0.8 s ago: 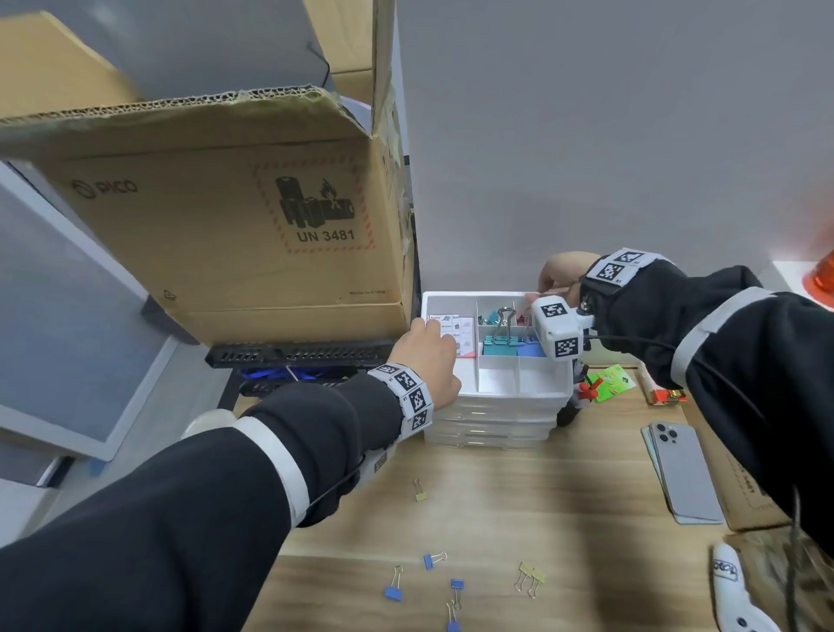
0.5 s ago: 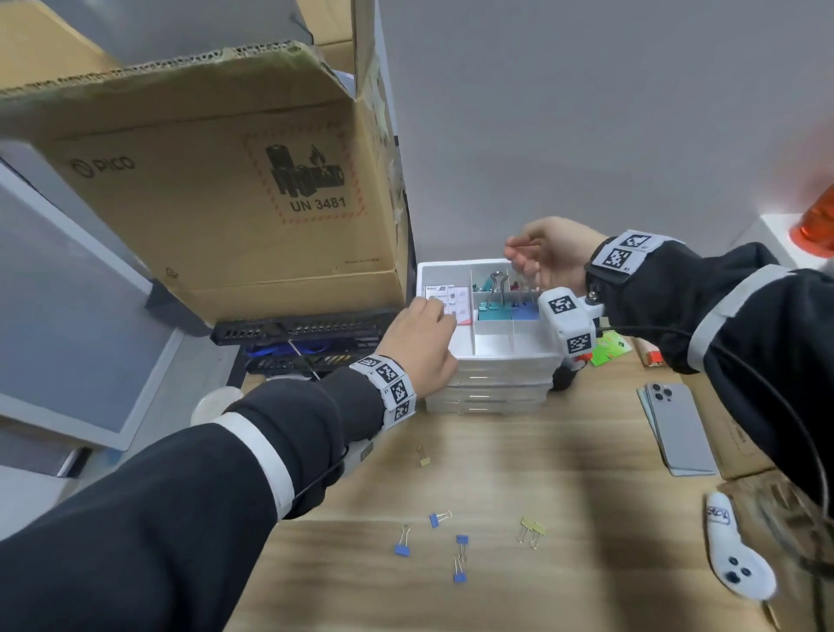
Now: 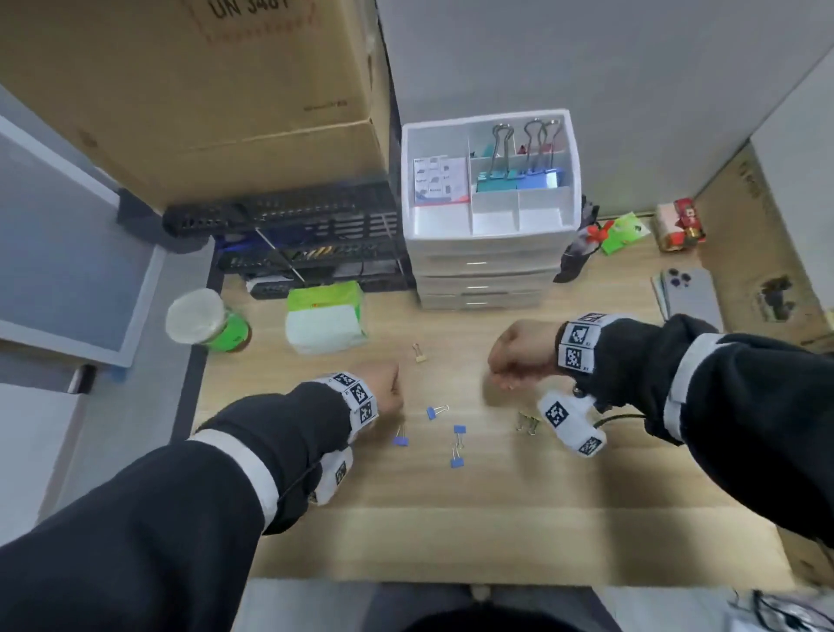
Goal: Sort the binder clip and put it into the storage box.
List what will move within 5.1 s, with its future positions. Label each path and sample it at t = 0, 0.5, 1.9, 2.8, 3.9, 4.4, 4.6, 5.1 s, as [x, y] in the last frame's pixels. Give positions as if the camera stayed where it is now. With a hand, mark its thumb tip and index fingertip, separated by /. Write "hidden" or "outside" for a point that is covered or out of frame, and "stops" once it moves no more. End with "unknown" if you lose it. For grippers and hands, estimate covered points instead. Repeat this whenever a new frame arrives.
small blue binder clip: [435, 412] [435, 412] [422, 401] hidden hidden hidden hidden hidden
left hand: [396, 396]/[392, 391] [411, 439]/[405, 421] [420, 401]/[409, 398] [479, 352]/[487, 352] [416, 227]/[411, 214] [413, 222]/[405, 232] [412, 225]/[407, 232] [403, 259]/[390, 233]
right hand: [495, 372]/[497, 379] [450, 434]/[474, 424] [470, 457]/[470, 445] [478, 340]/[448, 359] [486, 220]/[495, 219] unknown

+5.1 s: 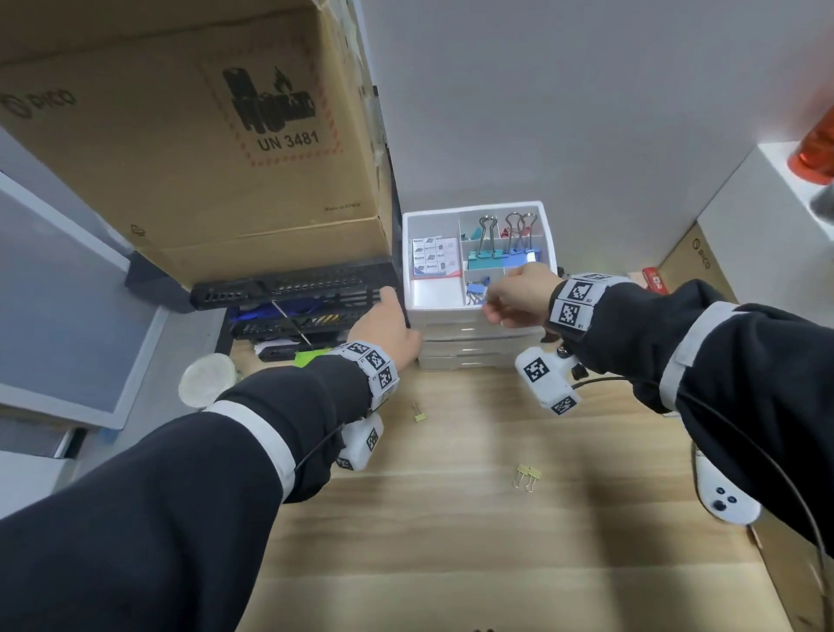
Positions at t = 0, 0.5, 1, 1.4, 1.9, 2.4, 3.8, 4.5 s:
small yellow binder clip: [418, 414] [418, 414] [421, 427] [423, 437] [430, 445] [438, 453] hidden hidden
left hand: [405, 328]/[393, 305] [411, 422]/[410, 411] [406, 429]/[416, 422] [408, 437]/[414, 439] [431, 435]/[437, 440] [440, 460]/[439, 457] [415, 288]/[416, 281] [432, 318]/[414, 298]
right hand: [494, 299]/[491, 304] [532, 462]/[541, 470] [511, 471]/[529, 475] [530, 472]/[528, 465] [539, 474]/[531, 470] [506, 475]/[520, 467] [517, 290]/[518, 296] [526, 278]/[527, 271]

